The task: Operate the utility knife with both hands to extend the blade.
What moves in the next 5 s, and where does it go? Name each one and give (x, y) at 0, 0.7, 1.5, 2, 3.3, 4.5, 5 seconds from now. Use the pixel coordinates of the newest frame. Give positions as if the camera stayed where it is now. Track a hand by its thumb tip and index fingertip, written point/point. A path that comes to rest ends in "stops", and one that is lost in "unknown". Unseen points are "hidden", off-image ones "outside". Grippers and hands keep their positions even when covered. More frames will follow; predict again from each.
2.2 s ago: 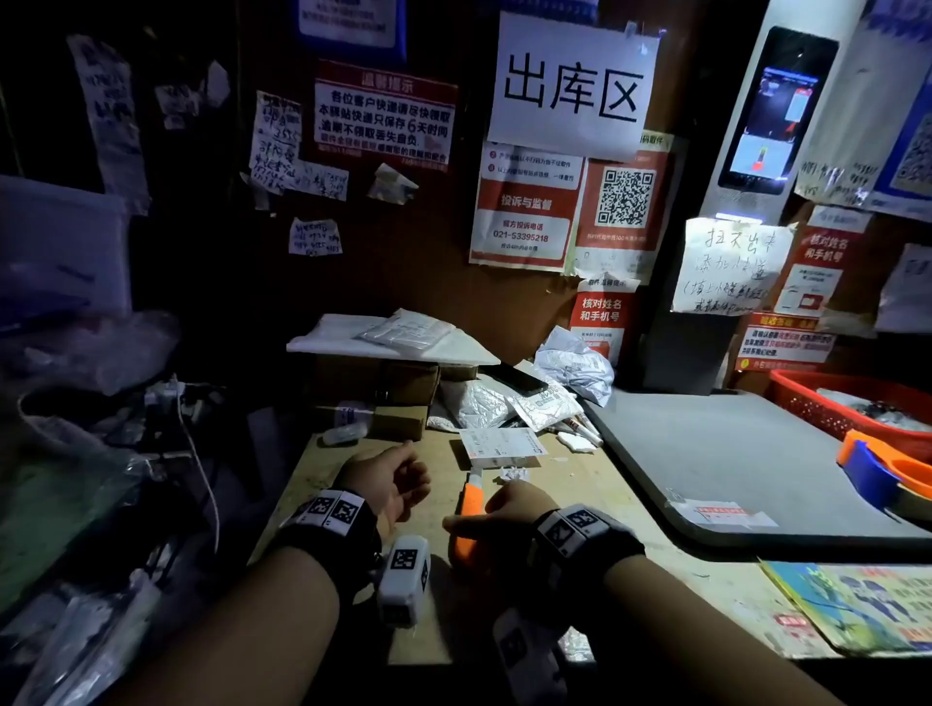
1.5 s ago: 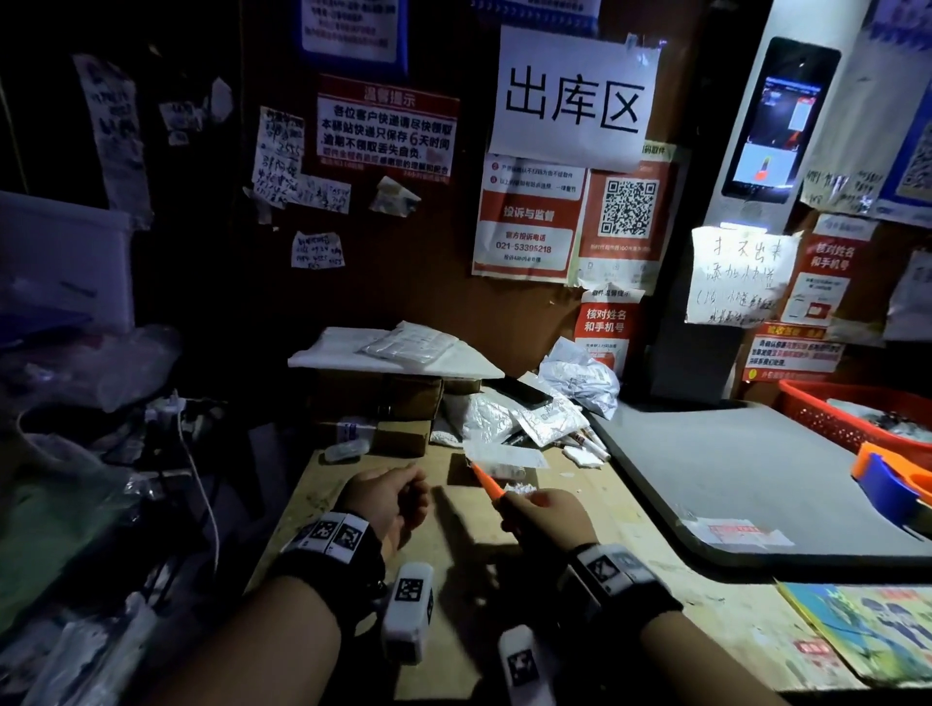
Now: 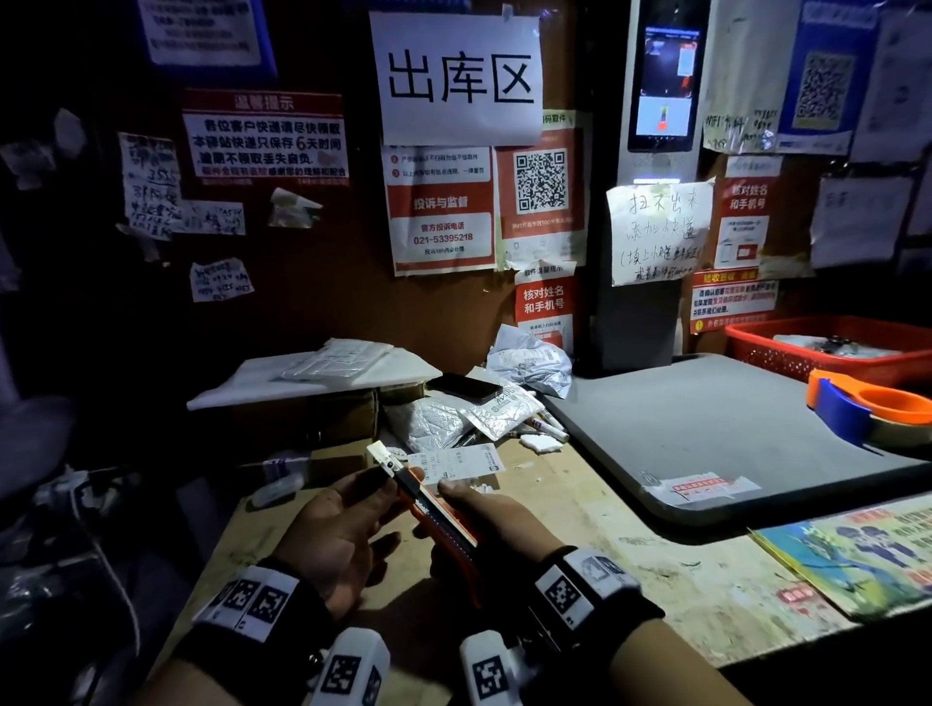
orange utility knife: (433, 517) (445, 535) (443, 541) (442, 528) (421, 504) (420, 507) (412, 506)
left hand: (397, 487)/(402, 472) (414, 499)/(417, 484) (401, 487)/(409, 479) (410, 505)/(412, 481) (393, 479)/(402, 463) (381, 475)/(385, 455) (378, 469)/(394, 454)
right hand: (435, 484)/(421, 529) (428, 484)/(429, 535) (427, 502)/(419, 533) (428, 486)/(431, 542) (427, 503)/(416, 528) (431, 504)/(420, 527) (435, 514)/(416, 524)

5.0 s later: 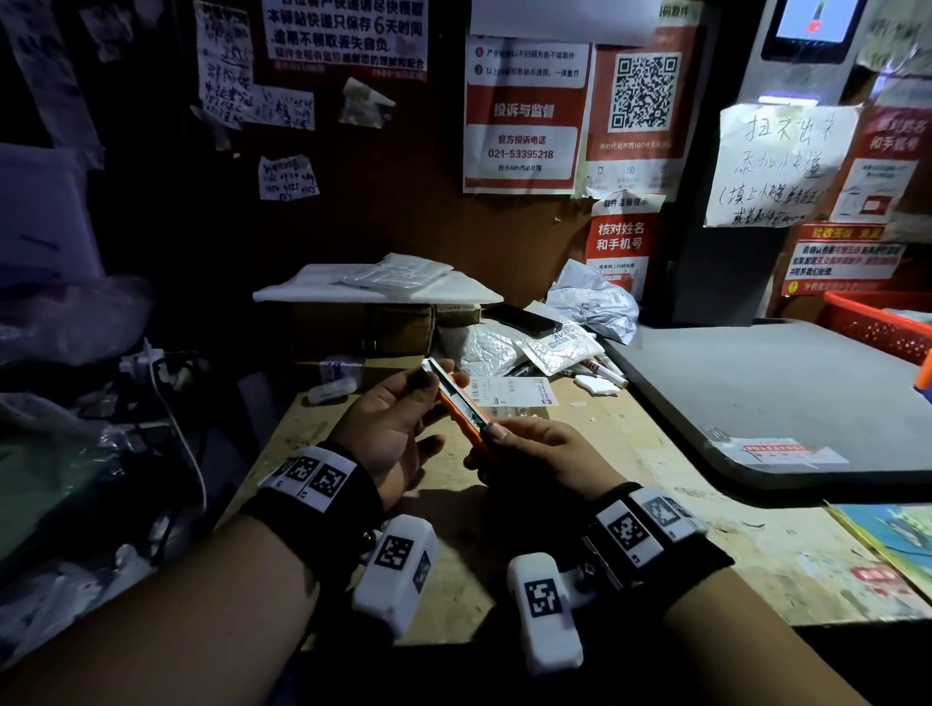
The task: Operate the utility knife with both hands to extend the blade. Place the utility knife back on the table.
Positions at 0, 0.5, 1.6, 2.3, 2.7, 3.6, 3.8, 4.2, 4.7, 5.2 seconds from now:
orange utility knife: (469, 418) (470, 417) (456, 415) (468, 426) (468, 426) (466, 425) (459, 417) (449, 399) (457, 400) (462, 400)
left hand: (439, 376)/(455, 364) (430, 374)/(444, 360) (417, 368)/(433, 362) (434, 375)/(449, 366) (435, 377)/(449, 367) (431, 375)/(447, 364) (419, 369)/(433, 362) (396, 368)/(407, 360) (397, 370)/(401, 376) (414, 394)/(413, 388)
right hand: (491, 429)/(472, 435) (492, 421)/(480, 437) (493, 442)/(466, 428) (484, 432)/(466, 454) (484, 433)/(467, 457) (489, 439)/(466, 456) (501, 423)/(474, 445) (502, 420)/(493, 407) (498, 425)/(489, 418) (502, 414)/(506, 382)

